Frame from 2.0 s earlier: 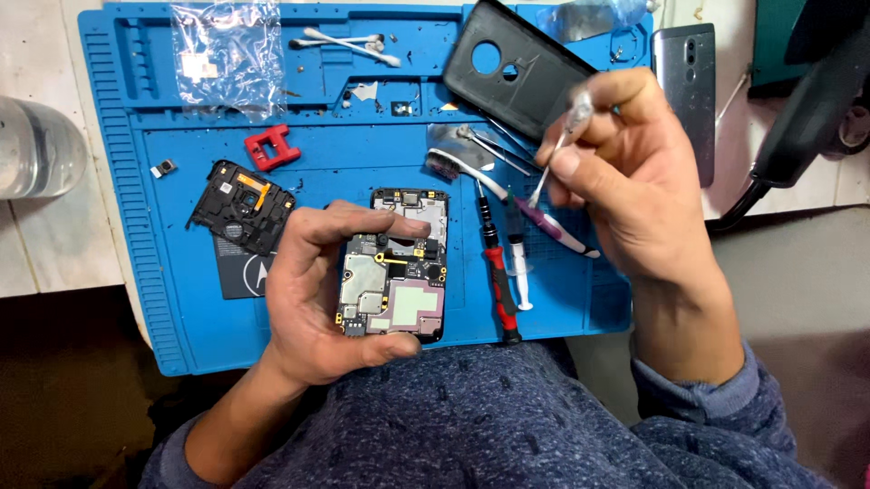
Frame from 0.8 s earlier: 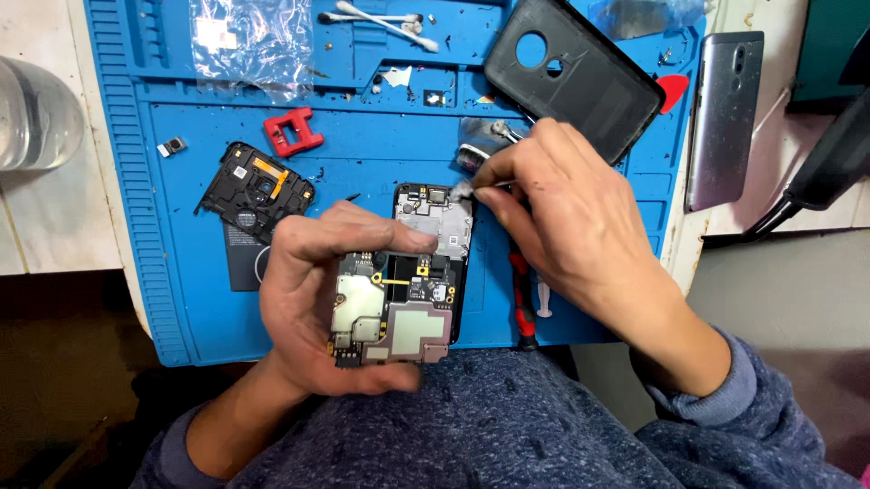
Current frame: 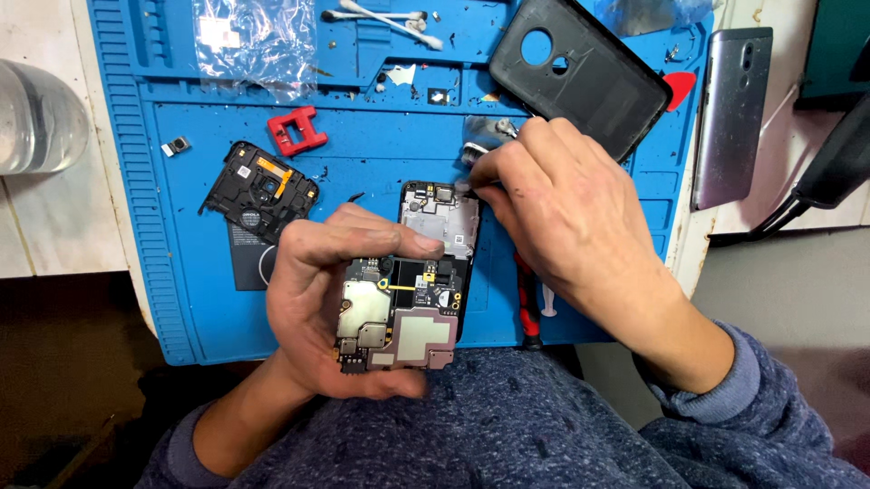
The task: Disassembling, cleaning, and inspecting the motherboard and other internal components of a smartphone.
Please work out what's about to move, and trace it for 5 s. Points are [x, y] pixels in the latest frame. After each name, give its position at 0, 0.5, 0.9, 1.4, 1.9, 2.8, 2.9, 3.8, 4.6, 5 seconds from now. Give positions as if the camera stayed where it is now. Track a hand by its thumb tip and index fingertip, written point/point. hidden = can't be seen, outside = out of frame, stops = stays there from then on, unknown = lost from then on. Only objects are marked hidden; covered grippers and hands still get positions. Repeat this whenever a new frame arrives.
smartphone motherboard: [398, 314] [396, 314] [397, 314] [372, 329] [343, 324] [360, 306] [368, 300] [331, 289] [325, 267] [320, 272]
cotton swab: [487, 186] [511, 188] [509, 204] [501, 205] [487, 240] [522, 233] [563, 207] [564, 199] stops
left hand: [419, 392]/[381, 248] [416, 392]/[379, 247] [417, 392]/[379, 249] [398, 404]/[360, 255] [356, 400]/[317, 250] [374, 385]/[325, 240] [392, 370]/[336, 231] [359, 356]/[280, 224] [368, 330]/[273, 200] [361, 335]/[266, 204]
right hand: [481, 181]/[493, 175] [496, 184]/[508, 177] [493, 202]/[500, 194] [478, 210]/[497, 207] [471, 232]/[492, 215] [513, 248]/[529, 231] [548, 216]/[573, 210] [419, 282]/[421, 265] [448, 293]/[453, 262] [421, 291]/[414, 246]

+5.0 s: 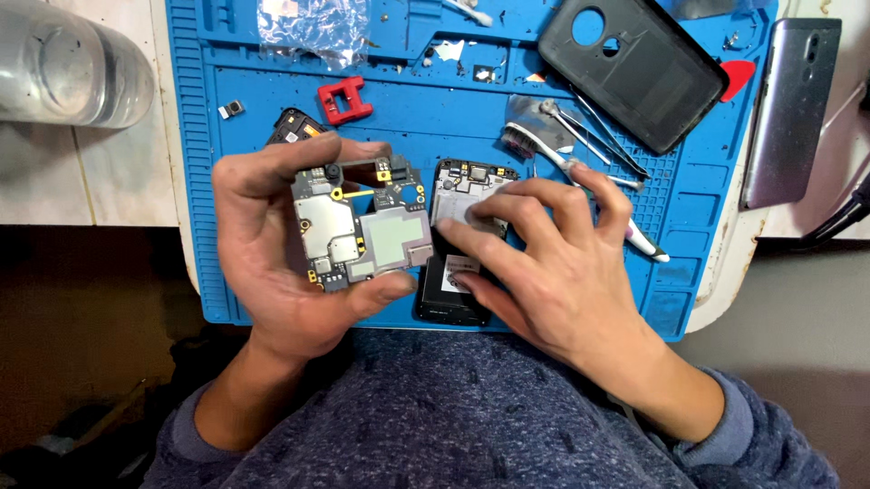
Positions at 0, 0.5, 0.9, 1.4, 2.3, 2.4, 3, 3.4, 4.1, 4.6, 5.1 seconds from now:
smartphone motherboard: [362, 224] [394, 206] [423, 193] [461, 203] [461, 189] [460, 189] [465, 185] [469, 191] [459, 190] [459, 178] [421, 181]
left hand: [396, 289]/[316, 155] [436, 266]/[353, 138] [456, 240]/[395, 125] [491, 205]/[481, 142] [456, 218]/[491, 111] [453, 223]/[484, 119] [470, 227]/[479, 131] [473, 228]/[485, 138] [469, 225]/[478, 134] [466, 216]/[483, 82] [433, 271]/[460, 97]
right hand: [451, 266]/[448, 220] [467, 277]/[466, 239] [500, 242]/[532, 233] [508, 252]/[524, 224] [495, 250]/[519, 224] [496, 248]/[525, 222] [503, 245]/[525, 237] [503, 245]/[527, 234] [507, 246]/[509, 229] [496, 264]/[524, 249] [500, 259]/[528, 249]

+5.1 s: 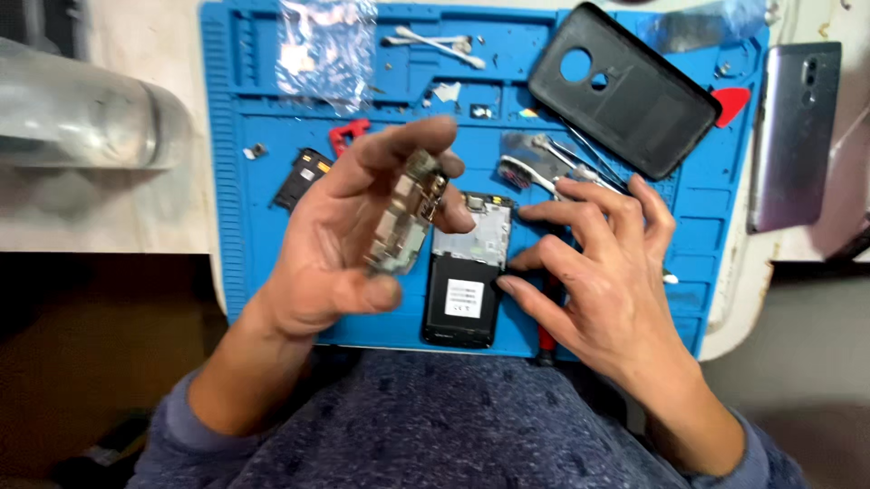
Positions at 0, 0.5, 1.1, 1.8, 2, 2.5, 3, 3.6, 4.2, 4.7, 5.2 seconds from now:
smartphone motherboard: [406, 213] [405, 225] [442, 251] [458, 235] [471, 222] [474, 220] [468, 226] [466, 230] [468, 228] [468, 231] [469, 236]
left hand: [415, 295]/[443, 137] [380, 291]/[408, 149] [428, 320]/[426, 189] [457, 289]/[435, 173] [468, 231]/[486, 173] [471, 241]/[497, 167] [472, 260]/[493, 174] [475, 267]/[483, 186] [470, 251]/[482, 171] [461, 265]/[456, 183] [468, 251]/[449, 194]
right hand: [497, 283]/[525, 273] [496, 284]/[522, 271] [500, 282]/[526, 269] [495, 280]/[529, 271] [495, 279]/[528, 268] [490, 280]/[524, 267] [487, 279]/[525, 269] [487, 277]/[527, 270] [485, 279]/[526, 269] [486, 281]/[527, 268] [486, 280]/[517, 246]

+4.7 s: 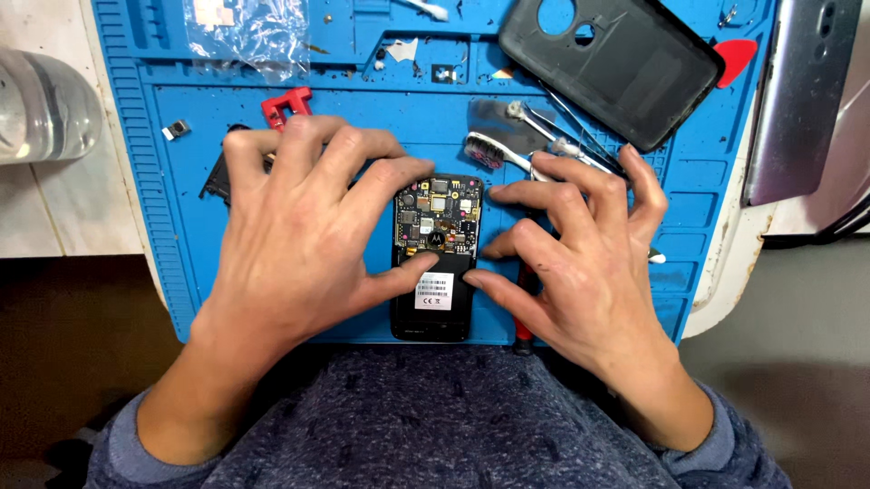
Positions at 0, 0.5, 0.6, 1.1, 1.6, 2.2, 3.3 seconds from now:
smartphone motherboard: [436, 217] [438, 223] [439, 225] [438, 241] [438, 246] [437, 256] [452, 276]
opened black phone chassis: [435, 259] [438, 268] [439, 270] [440, 285] [438, 289] [438, 299] [444, 314]
left hand: [432, 254]/[420, 163] [438, 238]/[412, 176] [441, 248]/[411, 178] [441, 277]/[414, 196] [445, 284]/[399, 202] [442, 290]/[396, 215] [435, 278]/[408, 247]
right hand: [458, 273]/[504, 257] [458, 274]/[492, 233] [456, 271]/[490, 225] [462, 226]/[486, 188] [456, 229]/[488, 204] [455, 227]/[489, 209] [490, 239]/[517, 240]

